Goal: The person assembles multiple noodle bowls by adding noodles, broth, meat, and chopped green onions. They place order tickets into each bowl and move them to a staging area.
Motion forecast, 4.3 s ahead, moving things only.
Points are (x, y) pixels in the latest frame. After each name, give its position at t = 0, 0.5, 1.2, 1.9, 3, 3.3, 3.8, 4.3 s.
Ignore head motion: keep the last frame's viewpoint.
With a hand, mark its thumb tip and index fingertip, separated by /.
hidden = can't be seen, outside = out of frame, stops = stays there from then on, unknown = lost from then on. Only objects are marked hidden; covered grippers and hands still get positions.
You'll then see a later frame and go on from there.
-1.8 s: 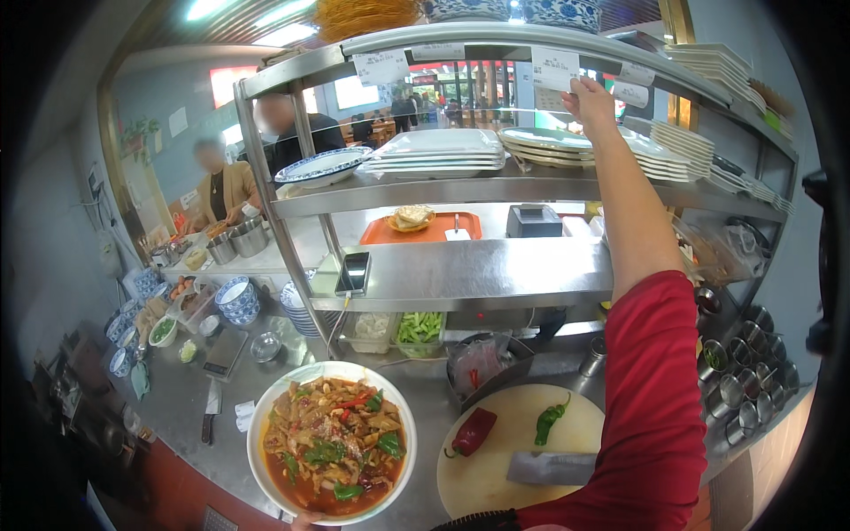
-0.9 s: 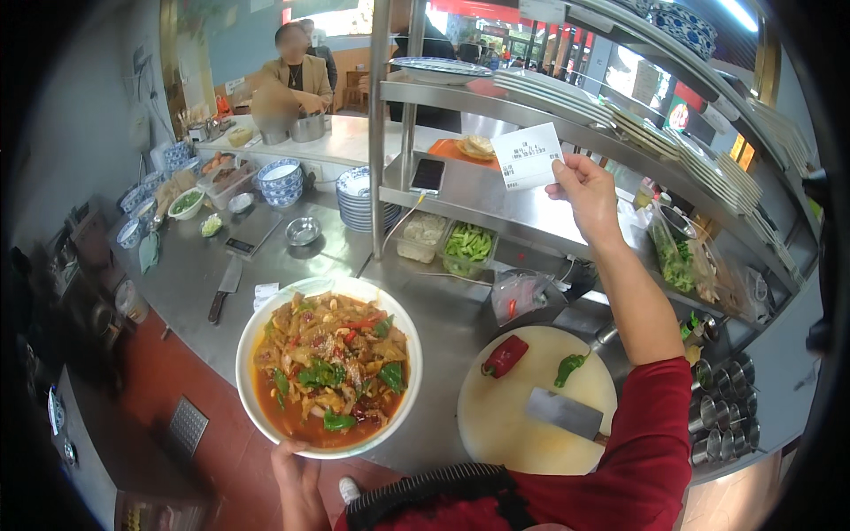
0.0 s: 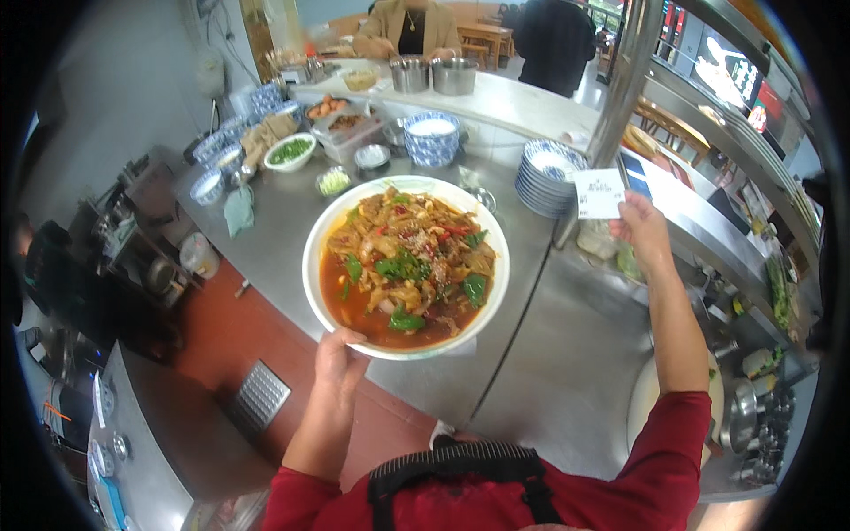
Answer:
white plate of stir-fried meat and peppers: (406, 267) (419, 140) (483, 91) (505, 90) (517, 98) stops
white order ticket: (599, 194) (562, 136) (578, 130) (563, 125) hidden hidden hidden hidden
left hand: (358, 338)/(364, 305) (380, 153)/(390, 143) (462, 93)/(467, 90) (491, 90)/(495, 91) (415, 142)/(405, 154) (486, 295)/(487, 307) (447, 516)/(445, 511) outside
right hand: (621, 205)/(616, 198) (540, 111)/(542, 110) (553, 104)/(557, 104) (547, 106)/(548, 103) (627, 312)/(630, 312) (669, 352)/(669, 354) (518, 469)/(521, 470) outside

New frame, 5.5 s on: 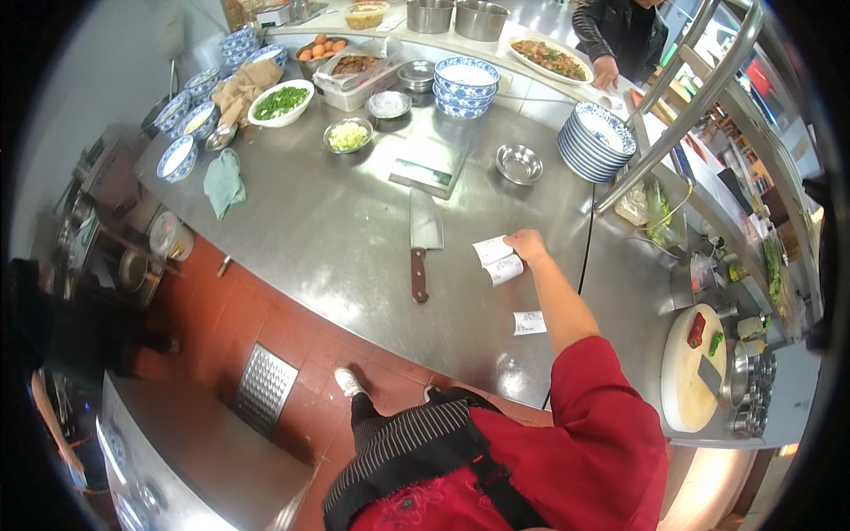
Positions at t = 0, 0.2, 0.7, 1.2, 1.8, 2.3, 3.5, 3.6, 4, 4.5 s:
white order ticket: (493, 250) (494, 240) (372, 219) (351, 184) (379, 164) (376, 168) (272, 207) (275, 203) (314, 201) hidden
white order ticket: (505, 269) (494, 263) (363, 242) (349, 206) (377, 185) (375, 190) (267, 233) (268, 231) (308, 223) hidden
left hand: (342, 460)/(342, 460) (286, 408)/(285, 408) (284, 231)/(291, 218) (344, 176)/(351, 173) (375, 153)/(381, 153) (372, 158)/(379, 158) (246, 210)/(261, 206) (246, 213)/(260, 208) (237, 257)/(249, 248) (190, 285)/(190, 286)
right hand: (505, 240)/(511, 242) (506, 231)/(505, 234) (385, 206)/(381, 214) (393, 165)/(394, 170) (530, 147)/(523, 155) (532, 155)/(524, 161) (270, 190)/(270, 190) (273, 190)/(272, 189) (311, 183)/(312, 188) (249, 158)/(256, 143)

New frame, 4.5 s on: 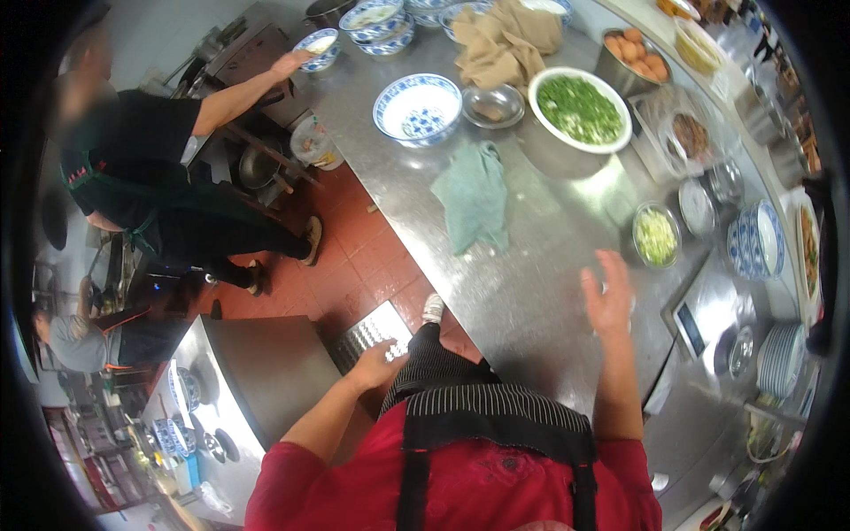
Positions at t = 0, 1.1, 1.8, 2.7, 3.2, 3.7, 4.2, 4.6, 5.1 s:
white order ticket: hidden (611, 280) (611, 280) (611, 280) (611, 280) (611, 280) (544, 175) (465, 124) (450, 108)
white order ticket: hidden (606, 306) (606, 306) (606, 306) (606, 306) (606, 306) (535, 198) (458, 150) (443, 127)
empty blue-and-white bowl: (417, 109) (403, 93) (376, 115) (415, 94) (438, 100) stops
small steel bowl with a meat slice: (493, 106) (493, 106) (493, 106) (662, 222) (708, 277) (707, 284) stops
left hand: (404, 357)/(394, 342) (375, 100)/(380, 113) (347, 122)/(354, 123) (382, 89)/(388, 89) (410, 96)/(413, 103) (424, 118)/(426, 132) (468, 167)/(477, 159) (430, 138)/(440, 132) (419, 120)/(428, 116)
right hand: (585, 275)/(600, 253) (410, 105)/(419, 107) (396, 108)/(400, 120) (649, 221)/(643, 221) (704, 285)/(697, 281) (644, 271)/(643, 277) (561, 165)/(557, 171) (467, 106)/(466, 110) (452, 92)/(450, 94)

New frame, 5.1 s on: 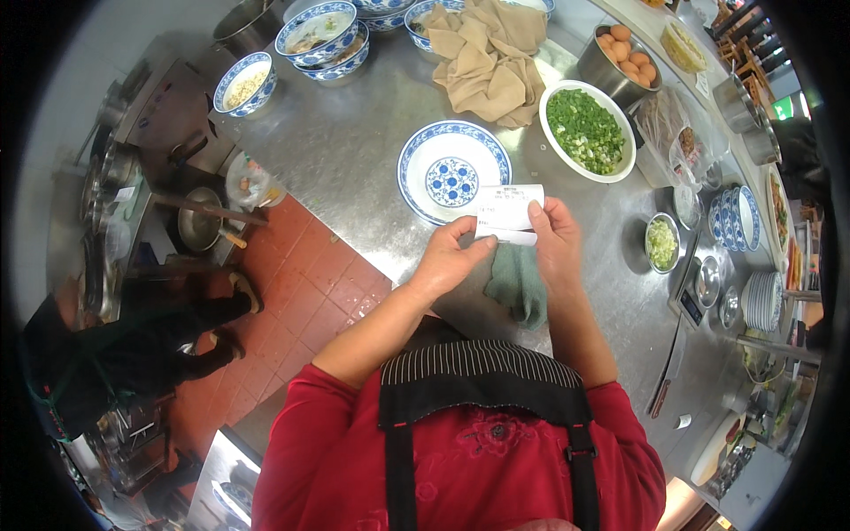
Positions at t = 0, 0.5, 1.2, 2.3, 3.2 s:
white order ticket: (510, 207) (447, 211) (350, 131) (336, 134) (522, 229)
white order ticket: (509, 236) (454, 239) (361, 145) (346, 151) (525, 254)
beige cloth: (487, 60) (487, 60) (500, 66) (493, 78) (493, 78)
blue-and-white bowl of noodles and vegetables: (430, 24) (430, 24) (430, 24) (485, 26) (594, 241)
left hand: (491, 242)/(495, 230) (430, 228)/(435, 215) (332, 128)/(337, 121) (322, 129)/(326, 123) (539, 242)/(543, 228)
right hand: (534, 206)/(525, 204) (486, 188)/(479, 187) (522, 28)/(522, 27) (514, 37)/(504, 41) (700, 219)/(690, 229)

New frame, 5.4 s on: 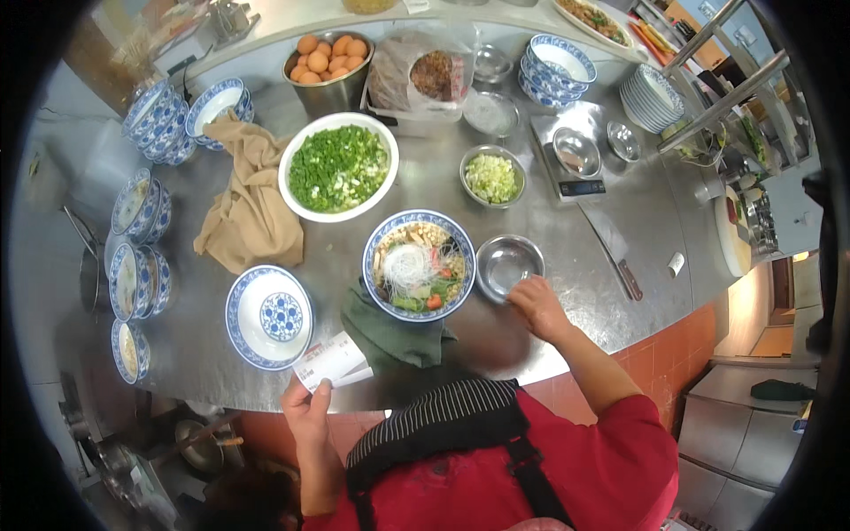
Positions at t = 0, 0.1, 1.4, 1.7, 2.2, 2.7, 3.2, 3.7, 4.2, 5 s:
white order ticket: (327, 361) (327, 360) (321, 312) (323, 315) (322, 332) (319, 335) (338, 354) (360, 385) (358, 355) (346, 348)
white order ticket: (352, 376) (352, 374) (344, 321) (346, 324) (346, 341) (344, 342) (365, 361) (387, 392) (385, 362) (374, 355)
handful of braised meat pieces: hidden hidden hidden hidden hidden (443, 67) (489, 142) (502, 282) stops
left hand: (326, 385)/(322, 366) (325, 384)/(321, 365) (320, 333)/(318, 320) (320, 335)/(318, 323) (322, 352)/(319, 338) (321, 356)/(318, 342) (339, 377)/(332, 362) (359, 409)/(358, 396) (360, 380)/(357, 368) (351, 373)/(347, 360)
right hand: (523, 295)/(523, 286) (509, 313)/(508, 296) (432, 100)/(434, 94) (437, 118)/(433, 109) (432, 116)/(433, 117) (438, 88)/(445, 90) (481, 152)/(475, 146) (516, 260)/(514, 257) (442, 82)/(449, 86) (440, 109)/(444, 109)

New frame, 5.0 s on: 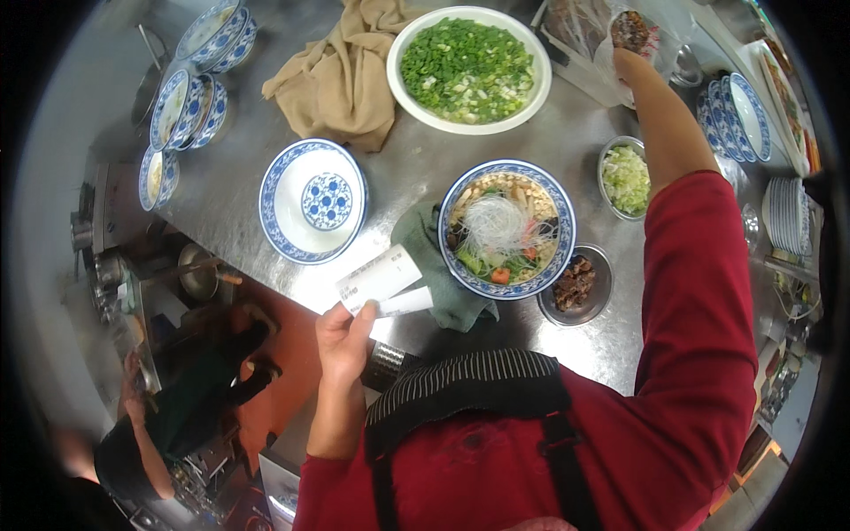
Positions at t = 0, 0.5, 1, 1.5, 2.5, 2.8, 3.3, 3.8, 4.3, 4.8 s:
white order ticket: (379, 279) (376, 296) (390, 327) (400, 341) (400, 321) (405, 318) (473, 327) (510, 259) stops
white order ticket: (405, 303) (406, 321) (419, 357) (429, 372) (424, 353) (434, 349) (490, 361) (477, 349) (420, 329) hidden
shallow steel bowl: (575, 284) (575, 284) (575, 284) (576, 288) (568, 256) (522, 240) (513, 258) stops
handful of braised meat pieces: (574, 283) (574, 283) (574, 283) (574, 283) (567, 258) (511, 236) (507, 273) stops
handful of braised meat pieces: (632, 33) (645, 40) (585, 284) (587, 295) (571, 250) (509, 226) (505, 219) stops
left hand: (369, 310)/(373, 293) (368, 324)/(372, 309) (382, 361)/(389, 346) (393, 376)/(398, 360) (391, 352)/(396, 340) (405, 352)/(410, 332) (476, 373)/(480, 342) (465, 363)/(473, 348) (406, 339)/(393, 303) (462, 299)/(444, 297)
right hand: (601, 68)/(604, 70) (640, 58)/(636, 62) (590, 284)/(595, 267) (609, 282)/(613, 279) (618, 275)/(617, 277) (586, 232)/(586, 234) (525, 355)/(515, 344) (533, 265)/(528, 251) (591, 238)/(595, 226) (472, 115)/(478, 91)

